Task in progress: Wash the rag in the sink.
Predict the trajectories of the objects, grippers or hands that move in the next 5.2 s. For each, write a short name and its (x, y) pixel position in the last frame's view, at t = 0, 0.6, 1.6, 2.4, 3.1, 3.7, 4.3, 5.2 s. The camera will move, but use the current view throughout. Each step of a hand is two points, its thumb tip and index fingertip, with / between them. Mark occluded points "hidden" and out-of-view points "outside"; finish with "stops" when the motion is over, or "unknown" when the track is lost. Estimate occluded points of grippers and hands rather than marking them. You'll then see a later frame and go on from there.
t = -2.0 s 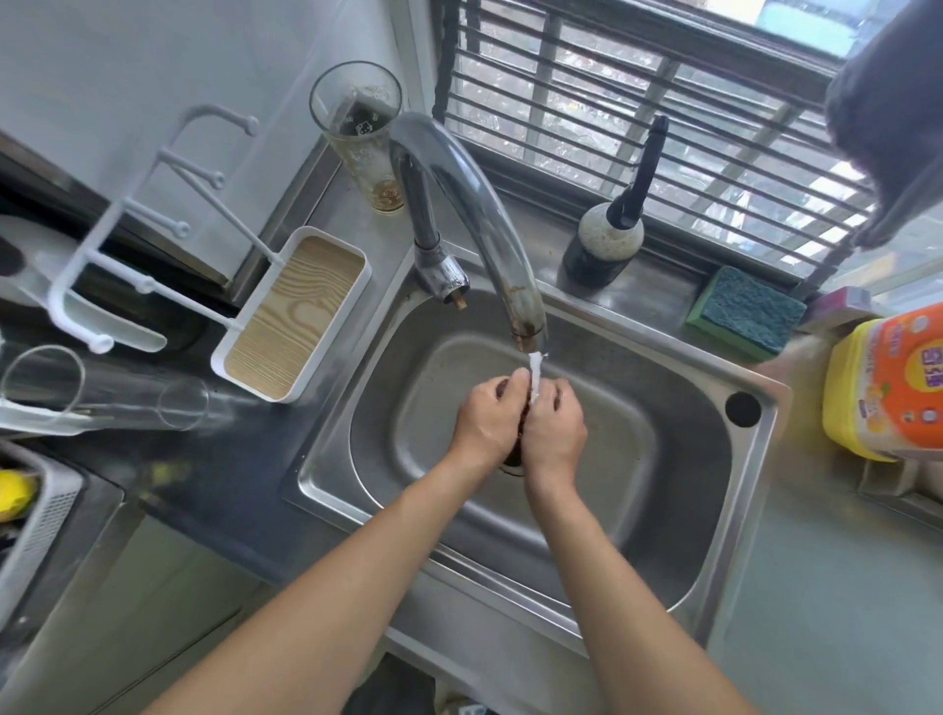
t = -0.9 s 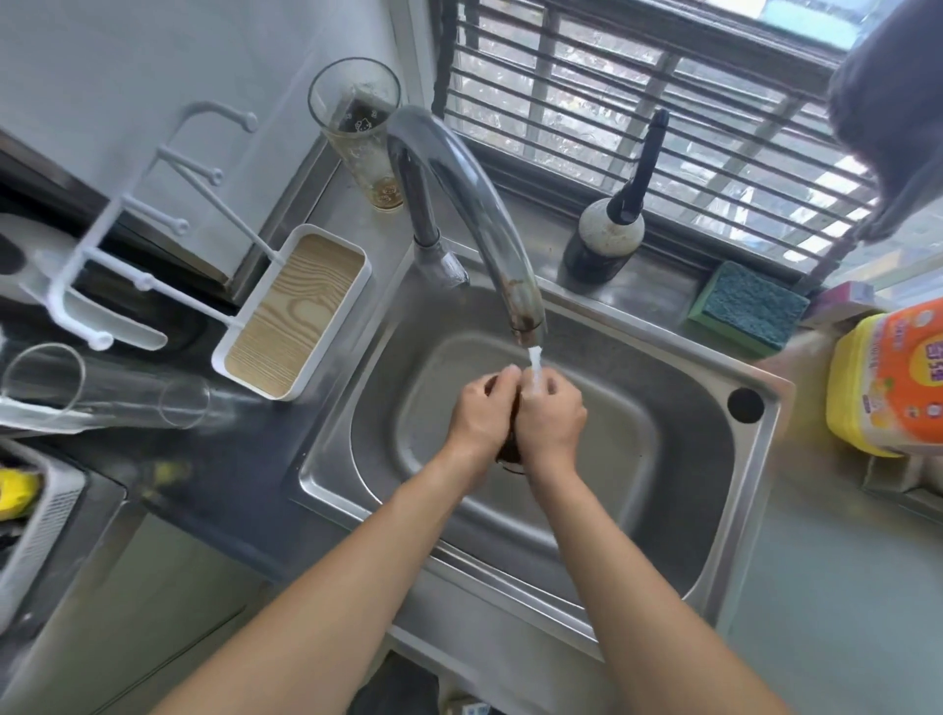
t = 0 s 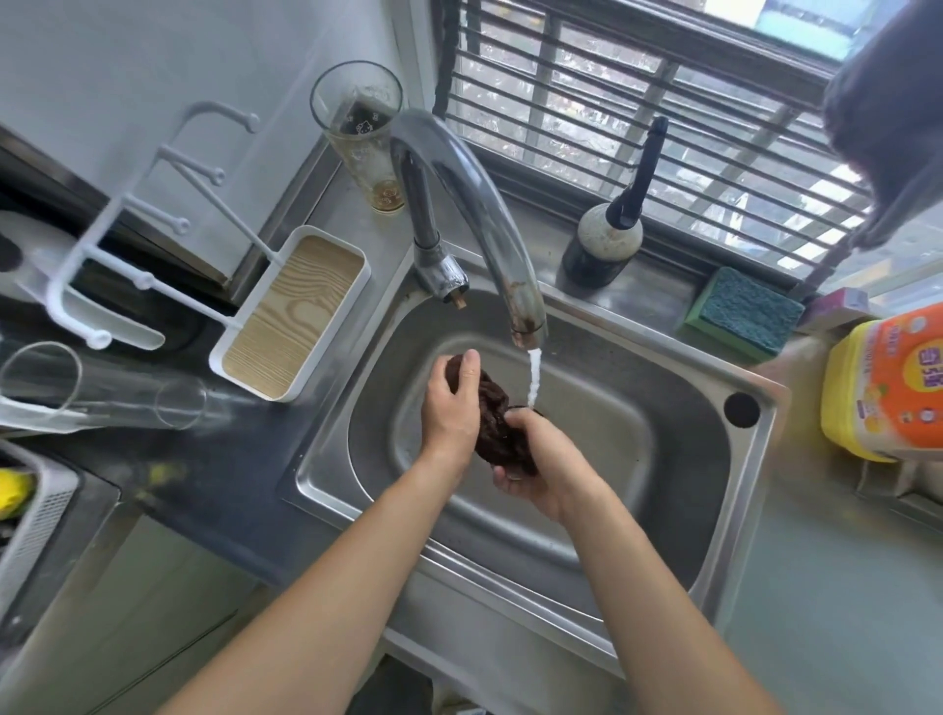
dark brown rag: (495, 419) (493, 406) (529, 456) (521, 458) (511, 444) (535, 423) (537, 410) (538, 424)
left hand: (471, 349)/(476, 371) (481, 351)/(494, 385) (539, 398)/(537, 431) (521, 384)/(524, 429) (512, 375)/(520, 414) (523, 391)/(529, 407) (522, 432)/(513, 423) (504, 417)/(474, 418)
right hand: (504, 421)/(495, 425) (509, 404)/(508, 434) (558, 376)/(550, 406) (559, 357)/(533, 387) (538, 368)/(516, 399) (572, 381)/(552, 397) (552, 380)/(543, 370) (575, 405)/(574, 405)

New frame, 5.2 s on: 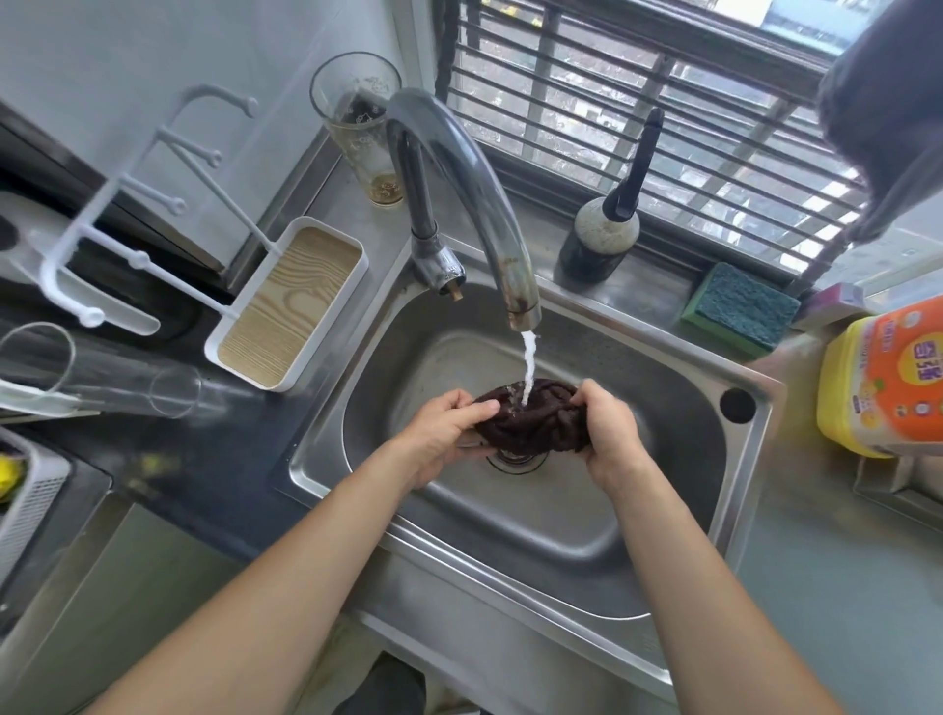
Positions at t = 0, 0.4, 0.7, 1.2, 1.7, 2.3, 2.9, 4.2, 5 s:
dark brown rag: (533, 417) (522, 408) (512, 414) (503, 428) (508, 428) (503, 441) (518, 394) (505, 412) (499, 412)
left hand: (499, 410)/(469, 411) (498, 407)/(510, 408) (486, 373)/(509, 390) (492, 380)/(502, 397) (509, 379)/(515, 415) (510, 363)/(520, 400) (488, 387)/(490, 380) (499, 410)/(486, 381) (495, 354)/(508, 388)
right hand: (570, 399)/(570, 399) (546, 392)/(522, 372) (523, 382)/(519, 393) (507, 397)/(507, 421) (529, 378)/(523, 406) (524, 382)/(517, 407) (540, 387)/(550, 391) (539, 388)/(546, 405) (512, 410)/(508, 443)

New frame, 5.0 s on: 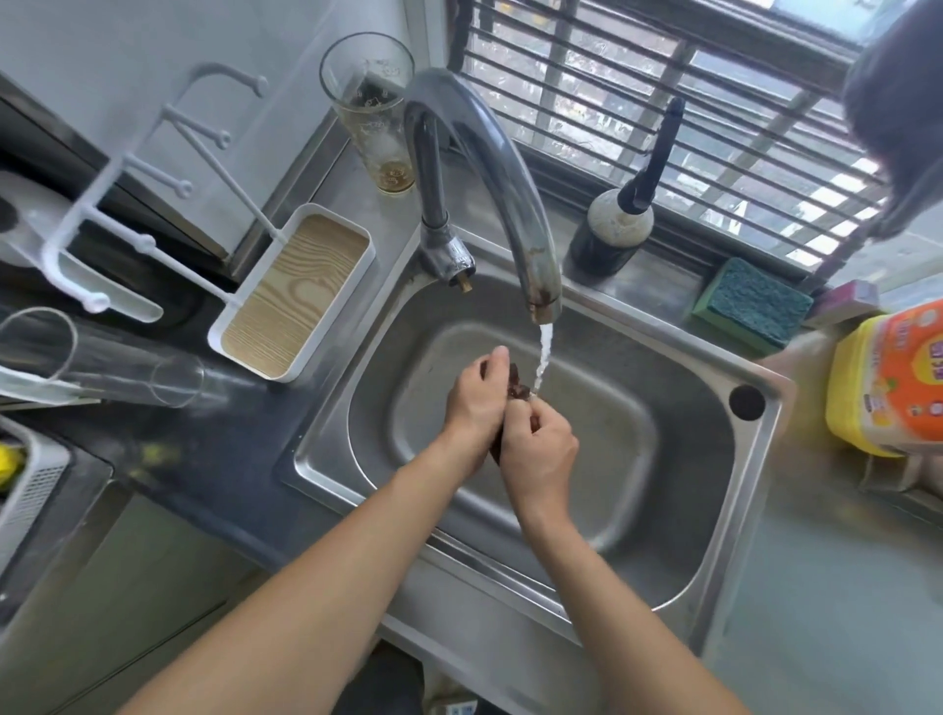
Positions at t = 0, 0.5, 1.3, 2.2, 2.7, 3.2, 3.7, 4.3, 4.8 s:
dark brown rag: (507, 405) (520, 421) (512, 396) (526, 439) (505, 405) (502, 405) (499, 421) (526, 414) (491, 408)
left hand: (504, 347)/(516, 382) (519, 364)/(533, 399) (489, 341)/(518, 375) (535, 367)/(537, 388) (491, 371)/(500, 361) (488, 345)/(507, 373) (507, 354)/(517, 384) (511, 370)/(529, 398) (483, 346)/(485, 366)
right hand: (520, 404)/(516, 437) (548, 358)/(540, 391) (552, 391)/(543, 391) (570, 362)/(545, 398) (526, 391)/(509, 400) (491, 393)/(500, 412) (520, 378)/(506, 413) (564, 359)/(544, 381) (508, 389)/(506, 416)

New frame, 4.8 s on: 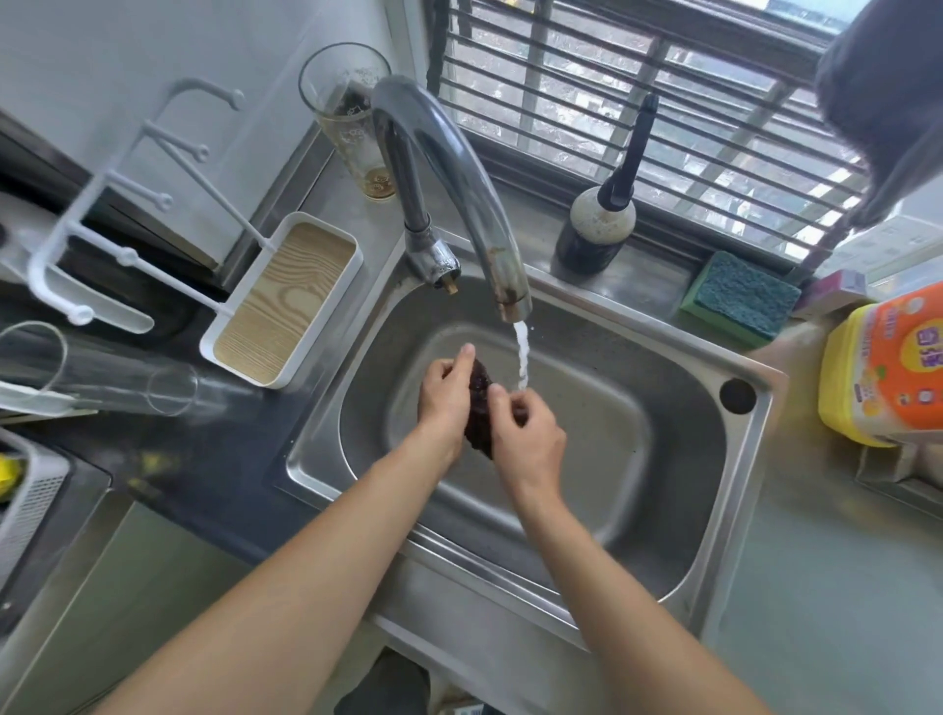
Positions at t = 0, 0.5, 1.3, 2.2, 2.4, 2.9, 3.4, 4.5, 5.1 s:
dark brown rag: (482, 408) (491, 400) (518, 417) (522, 442) (493, 415) (496, 408) (522, 426) (511, 416) (517, 397)
left hand: (473, 347)/(476, 367) (486, 346)/(500, 382) (501, 398)/(516, 409) (519, 369)/(528, 399) (503, 354)/(505, 378) (471, 342)/(506, 380) (515, 354)/(532, 407) (517, 368)/(529, 391) (517, 370)/(506, 386)
right hand: (497, 389)/(496, 416) (503, 389)/(505, 421) (547, 337)/(548, 364) (560, 343)/(540, 377) (510, 387)/(506, 418) (510, 373)/(500, 377) (565, 355)/(544, 386) (545, 352)/(528, 381) (550, 349)/(533, 365)

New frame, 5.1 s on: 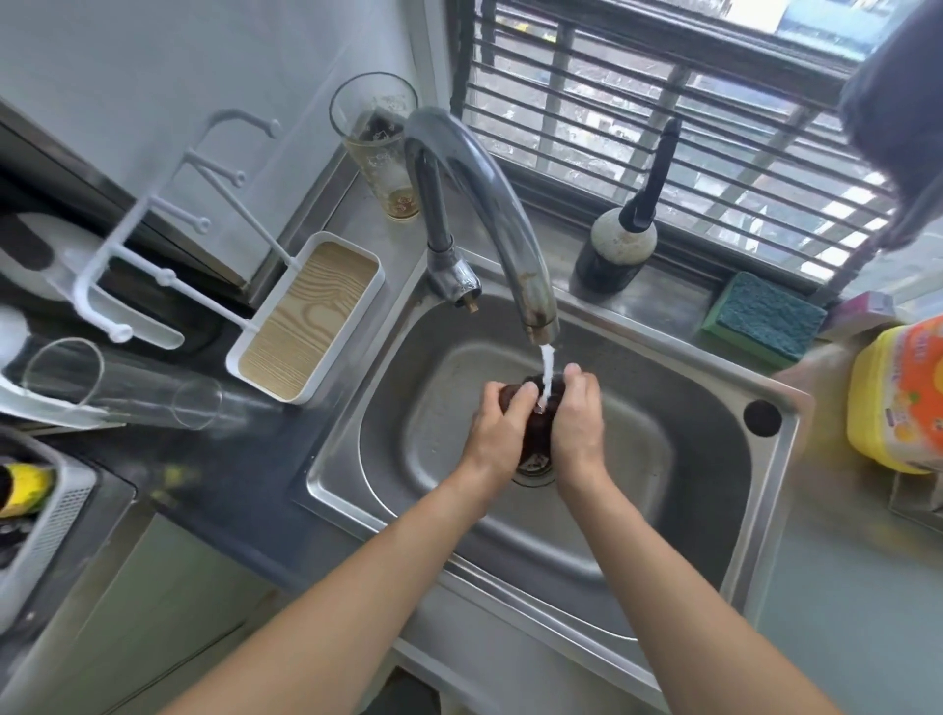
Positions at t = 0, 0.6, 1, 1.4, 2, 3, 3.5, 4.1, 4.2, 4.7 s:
dark brown rag: (536, 416) (542, 434) (535, 463) (535, 470) (540, 410) (531, 401) (524, 395) (524, 400) (530, 402) (519, 414)
left hand: (537, 389)/(525, 404) (548, 387)/(545, 427) (535, 395)/(543, 425) (545, 392)/(552, 420) (502, 359)/(520, 360) (456, 266)/(490, 294) (522, 363)/(517, 373) (524, 461)/(523, 386) (536, 458)/(525, 398) (504, 422)/(503, 383)
right hand: (569, 368)/(552, 384) (574, 373)/(561, 399) (568, 376)/(556, 401) (575, 385)/(559, 414) (521, 406)/(544, 385) (512, 417)/(535, 385) (499, 406)/(543, 355) (536, 360)/(524, 349) (550, 359)/(542, 346) (543, 417)/(524, 386)

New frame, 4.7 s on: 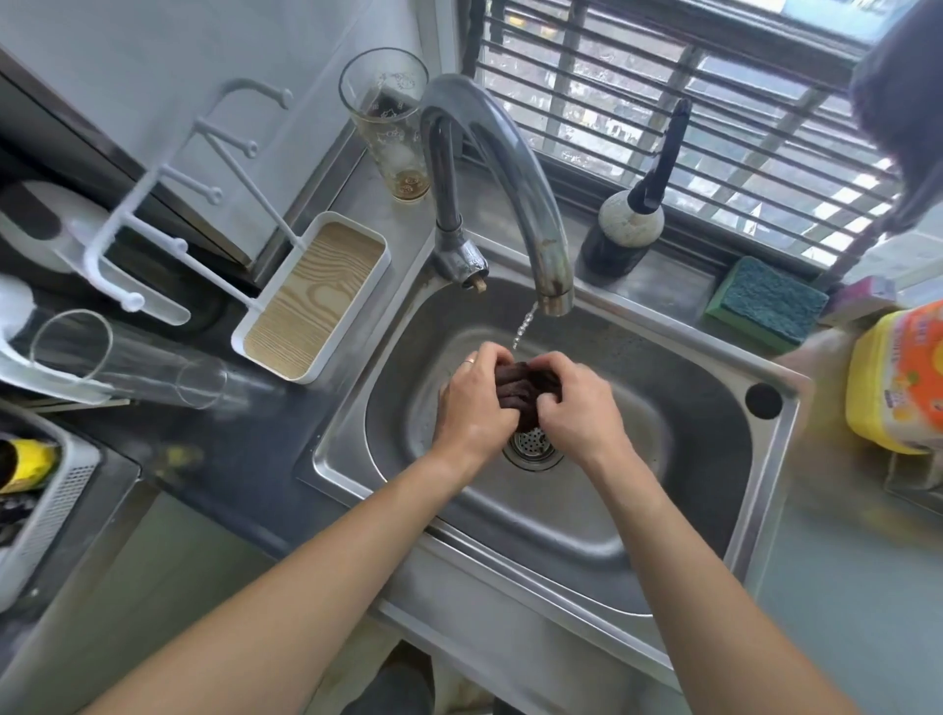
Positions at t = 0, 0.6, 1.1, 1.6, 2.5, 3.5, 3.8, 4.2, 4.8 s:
dark brown rag: (525, 395) (515, 387) (526, 406) (528, 414) (509, 418) (530, 444) (511, 437) (514, 430) (521, 416)
left hand: (509, 403)/(510, 364) (523, 433)/(518, 358) (532, 443)/(532, 432) (508, 402)/(515, 401) (508, 437)/(495, 442) (503, 411)/(517, 408) (486, 436)/(488, 431) (508, 454)/(494, 463) (508, 445)/(507, 424)
right hand: (549, 398)/(529, 368) (515, 403)/(515, 371) (546, 406)/(541, 381) (550, 367)/(521, 391) (511, 425)/(514, 411) (497, 471)/(487, 477) (511, 468)/(517, 458) (522, 429)/(524, 410) (529, 430)/(546, 401)

